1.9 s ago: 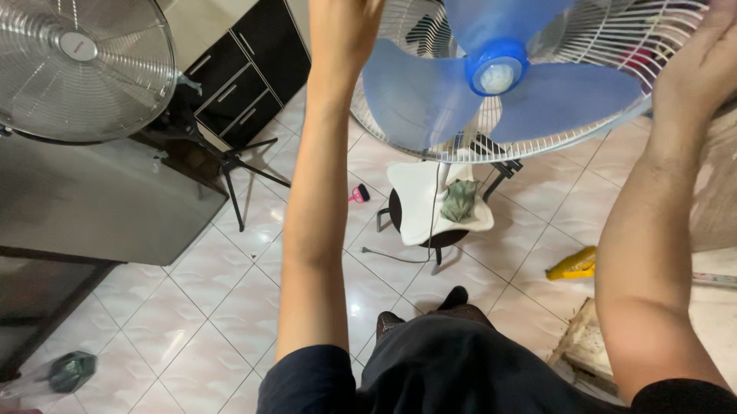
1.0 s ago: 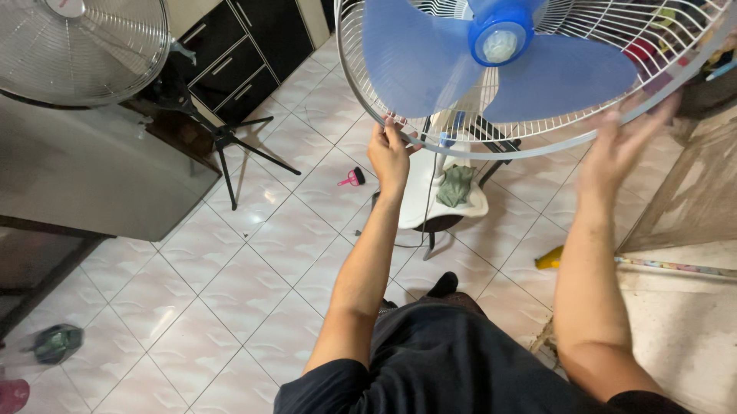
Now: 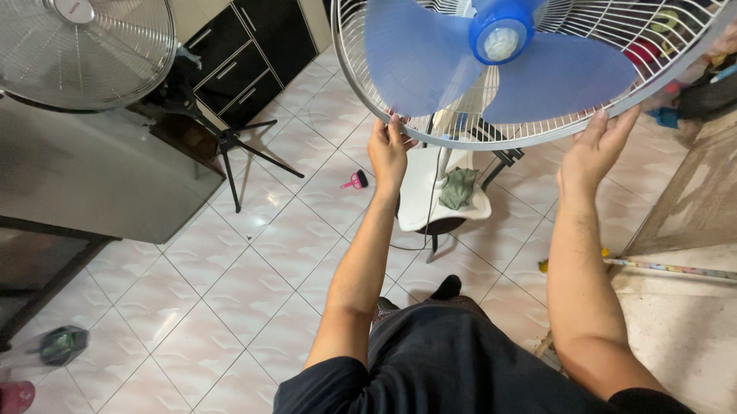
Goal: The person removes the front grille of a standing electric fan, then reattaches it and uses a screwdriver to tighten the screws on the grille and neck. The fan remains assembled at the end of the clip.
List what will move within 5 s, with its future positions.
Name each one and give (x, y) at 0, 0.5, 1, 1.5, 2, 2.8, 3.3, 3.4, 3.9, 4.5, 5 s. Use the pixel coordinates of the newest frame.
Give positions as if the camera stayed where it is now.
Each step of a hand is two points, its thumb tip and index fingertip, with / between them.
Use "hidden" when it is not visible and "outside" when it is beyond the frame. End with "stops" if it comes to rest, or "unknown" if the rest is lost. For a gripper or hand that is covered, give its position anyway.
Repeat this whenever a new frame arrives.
grey plastic fan rim ring: (530, 29) (534, 28) (532, 30) (530, 31) (534, 19) outside outside outside outside outside outside
standing fan with blue blades: (500, 46) (499, 49) (501, 47) (495, 50) (498, 48) (484, 55) (488, 48) (485, 52) (478, 54) (482, 53) (496, 7)
left hand: (394, 117)/(399, 111) (394, 114)/(397, 110) (395, 114)/(396, 109) (375, 96)/(379, 86) (342, 7)/outside unknown
right hand: (601, 115)/(635, 92) (599, 116)/(634, 93) (601, 111)/(631, 85) (626, 102)/(654, 75) (724, 11)/outside outside outside outside outside outside outside

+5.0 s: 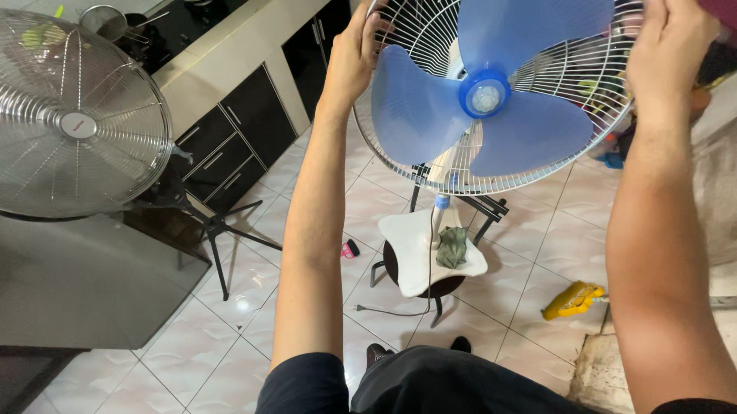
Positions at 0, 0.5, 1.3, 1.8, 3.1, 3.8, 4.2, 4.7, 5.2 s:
grey plastic fan rim ring: (501, 67) (504, 88) (500, 104) (504, 108) (509, 98) (518, 104) (513, 99) (520, 94) (509, 104)
standing fan with blue blades: (484, 99) (476, 127) (481, 131) (482, 128) (483, 126) (487, 131) (487, 131) (491, 131) (495, 133)
left hand: (375, 15)/outside (357, 52)/(366, 30) (364, 158)/(362, 142) (385, 175)/(383, 176) (407, 188)/(406, 184) (432, 195)/(430, 195) (352, 119)/(349, 103) (363, 88)/(357, 88) (379, 173)/(378, 167)
right hand: outside/(652, 4) (660, 52)/(658, 35) (617, 151)/(635, 125) (554, 184)/(573, 160) (533, 186)/(543, 174) (532, 188)/(536, 178) (524, 196)/(530, 183) (529, 196)/(533, 188) (453, 210)/(447, 203)

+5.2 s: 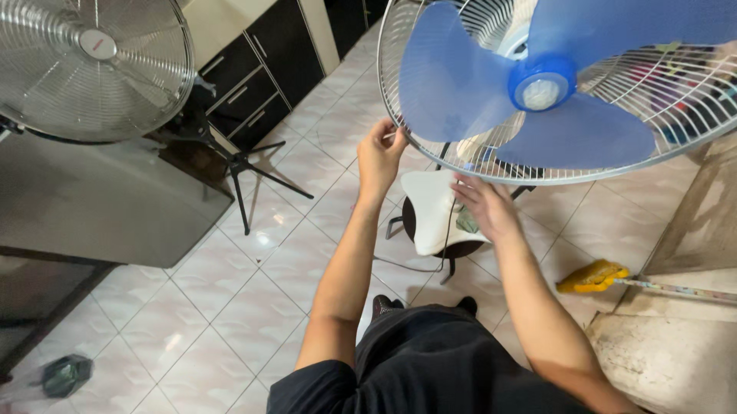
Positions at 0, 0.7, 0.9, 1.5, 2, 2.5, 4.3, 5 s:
grey plastic fan rim ring: (564, 60) (556, 59) (563, 55) (585, 32) (575, 37) (576, 55) (590, 34) (569, 37)
standing fan with blue blades: (540, 94) (536, 91) (539, 90) (526, 89) (525, 89) (538, 93) (538, 91) (535, 100)
left hand: (402, 128)/(402, 121) (381, 64)/(379, 49) (383, 35)/(382, 24) outside outside (388, 103)/(389, 84) (429, 7)/outside unknown
right hand: (478, 177)/(472, 169) (445, 162)/(447, 160) (446, 159)/(446, 158) (655, 145)/(674, 125) outside outside outside outside

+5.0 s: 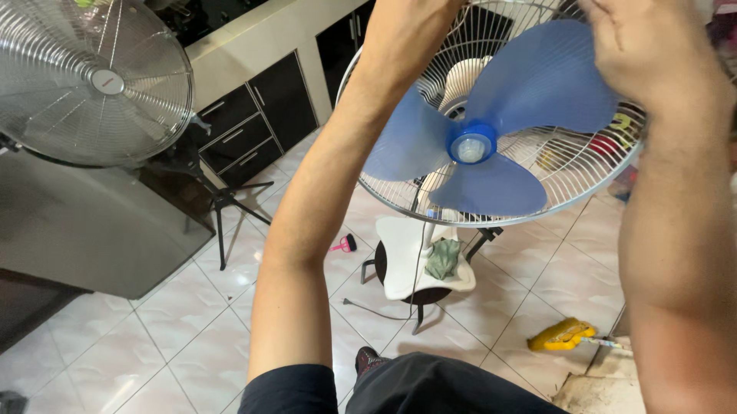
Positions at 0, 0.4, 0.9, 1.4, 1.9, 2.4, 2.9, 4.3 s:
white wire front fan grille: hidden hidden hidden outside outside outside outside (377, 231)
grey plastic fan rim ring: (495, 101) (492, 113) (468, 138) (393, 224) stops
standing fan with blue blades: (470, 149) (459, 142) (456, 140) (422, 74) stops
right hand: (607, 9)/(601, 10) (646, 109)/(658, 73) (521, 213)/(515, 208) (478, 222)/(475, 219) (322, 342)/(322, 345) outside outside (489, 224)/(505, 188)

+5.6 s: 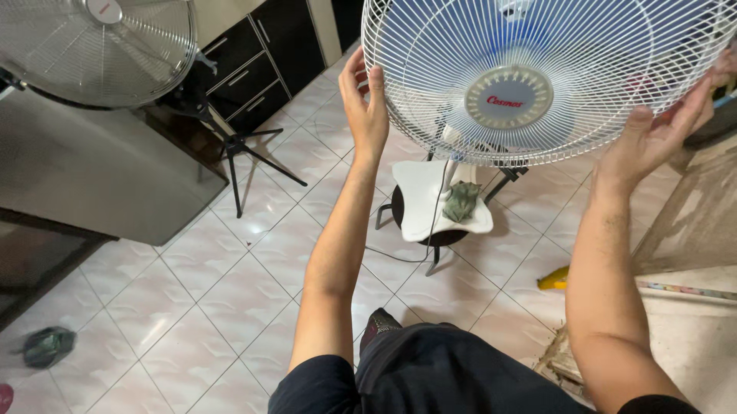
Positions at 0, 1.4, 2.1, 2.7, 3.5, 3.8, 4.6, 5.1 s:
white wire front fan grille: (536, 58) (527, 56) (539, 59) (554, 36) (547, 34) stops
left hand: (377, 68)/(365, 49) (382, 69)/(367, 46) (375, 66)/(366, 44) (371, 54)/(390, 38) (366, 56)/(361, 28) stops
right hand: (636, 116)/(707, 81) (641, 121)/(710, 87) (645, 123)/(711, 90) (663, 121)/(717, 90) (668, 117)/(709, 91) (668, 119)/(715, 88) (671, 105)/(711, 83) (673, 102)/(716, 76)

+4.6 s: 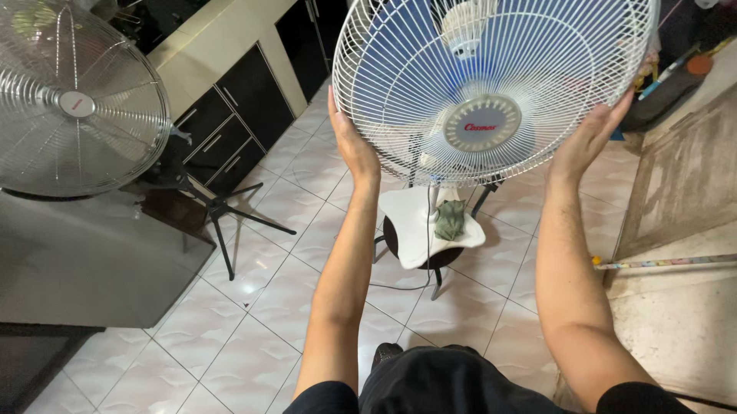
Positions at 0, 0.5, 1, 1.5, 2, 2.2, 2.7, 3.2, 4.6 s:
white wire front fan grille: (492, 75) (491, 73) (490, 73) (497, 68) (503, 64) (496, 76) (517, 201) (527, 255) (486, 225)
grey plastic fan rim ring: hidden hidden hidden hidden hidden hidden (503, 55) (487, 83) (484, 96)
left hand: (338, 112)/(331, 86) (339, 112)/(328, 88) (343, 112)/(332, 89) (340, 109)/(349, 88) (345, 102)/(351, 80) (338, 120)/(335, 91) (373, 200)/(383, 188) (370, 144)/(372, 137) (384, 171)/(376, 158)
right hand: (608, 109)/(635, 86) (609, 105)/(637, 79) (610, 107)/(632, 78) (614, 110)/(632, 82) (616, 109)/(636, 82) (612, 121)/(633, 92) (605, 199)/(631, 177) (603, 222)/(600, 240) (534, 156)/(528, 149)

